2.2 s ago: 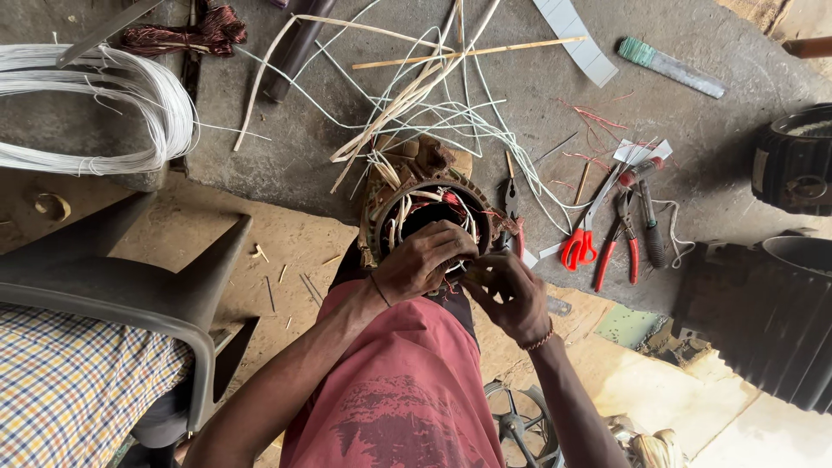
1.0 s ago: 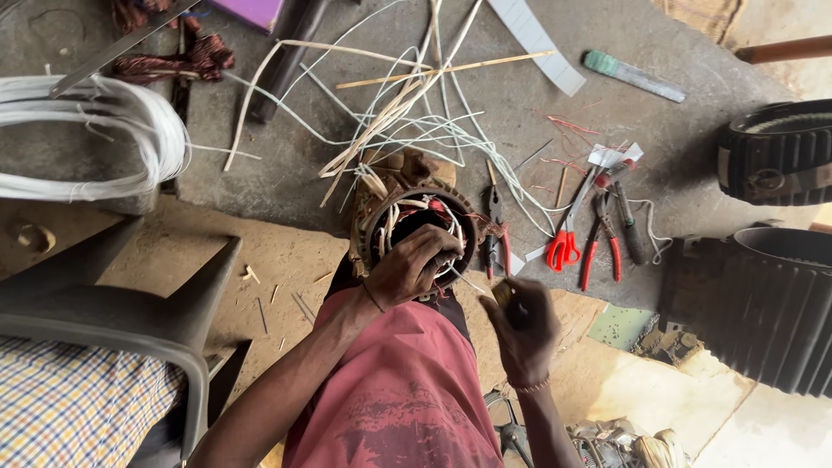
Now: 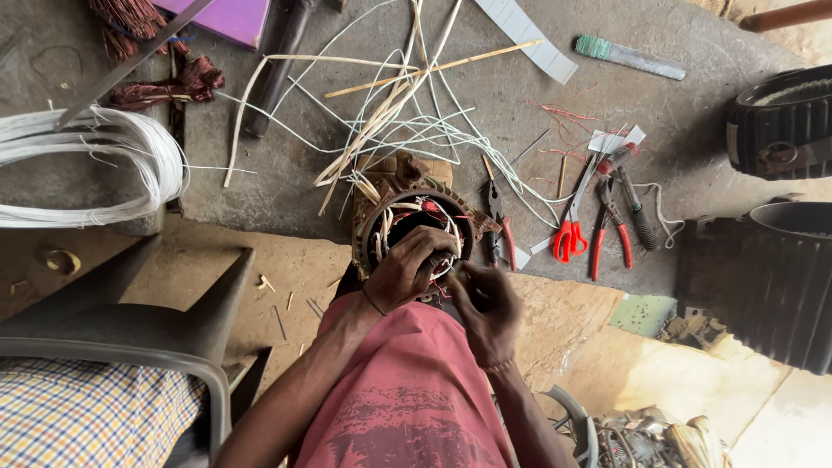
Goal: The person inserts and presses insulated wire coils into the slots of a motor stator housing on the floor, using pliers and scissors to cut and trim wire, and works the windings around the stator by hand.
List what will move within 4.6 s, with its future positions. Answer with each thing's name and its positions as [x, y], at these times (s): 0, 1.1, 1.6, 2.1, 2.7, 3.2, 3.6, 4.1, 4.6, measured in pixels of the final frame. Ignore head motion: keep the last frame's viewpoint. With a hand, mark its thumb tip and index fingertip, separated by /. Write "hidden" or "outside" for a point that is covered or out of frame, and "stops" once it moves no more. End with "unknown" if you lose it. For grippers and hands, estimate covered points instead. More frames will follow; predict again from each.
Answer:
small knife with yellowish handle: [473, 289] hidden [487, 308] [514, 314] [517, 305] [525, 314] [531, 322] hidden hidden
thin stator lead wire: [449, 270] [445, 291] [434, 295] [443, 288] [439, 289] [454, 290] [456, 297] [444, 292] [445, 295]
left hand: [437, 256]/[449, 245] [454, 307]/[465, 292] [428, 279]/[441, 273] [426, 284]/[441, 283] [426, 280]/[452, 281] [429, 284]/[451, 285] [432, 283]/[451, 284] [431, 304]/[450, 285] [431, 292]/[452, 285]
right hand: [455, 281]/[470, 270] [550, 306]/[578, 292] [477, 309]/[494, 289] [443, 302]/[460, 285] [448, 298]/[455, 283] [451, 310]/[466, 293] [460, 320]/[478, 300] [461, 324]/[472, 311] [458, 320]/[471, 309]

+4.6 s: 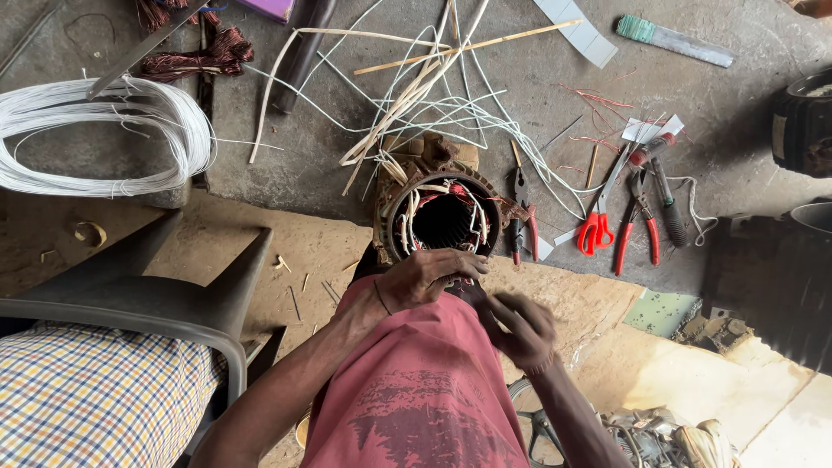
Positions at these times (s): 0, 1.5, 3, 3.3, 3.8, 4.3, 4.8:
thin stator lead wire: [468, 282] [460, 288] [465, 294] [469, 291] [491, 286] [489, 274] [487, 277]
left hand: [454, 278]/[476, 272] [445, 273]/[464, 268] [459, 290]/[472, 270] [460, 298]/[473, 274] [469, 274]/[483, 269] [465, 272]/[474, 257] [464, 266]/[478, 259]
right hand: [480, 307]/[495, 297] [460, 306]/[477, 296] [478, 300]/[497, 293] [487, 302]/[510, 299] [493, 303]/[528, 293] [507, 287]/[515, 284] [498, 294]/[508, 289]

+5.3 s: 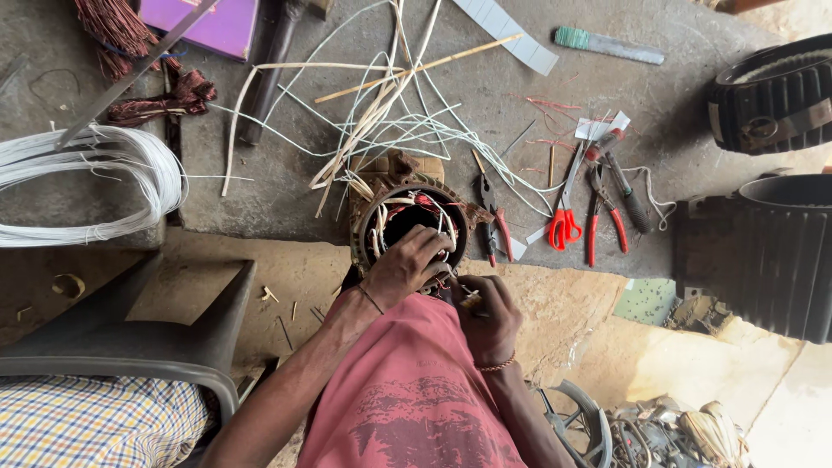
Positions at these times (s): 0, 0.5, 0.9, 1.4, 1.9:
small knife with yellowish handle: [471, 299] [472, 280] [479, 283] [488, 286] [466, 303]
thin stator lead wire: [454, 277] [452, 259] [447, 269] [440, 281] [442, 281]
left hand: [446, 269]/[449, 248] [457, 269]/[460, 244] [458, 288]/[474, 276] [438, 273]/[453, 264] [440, 276]/[447, 270]
right hand: [454, 284]/[464, 281] [452, 273]/[470, 261] [525, 289]/[527, 280] [483, 297]/[500, 268] [452, 292]/[462, 270]

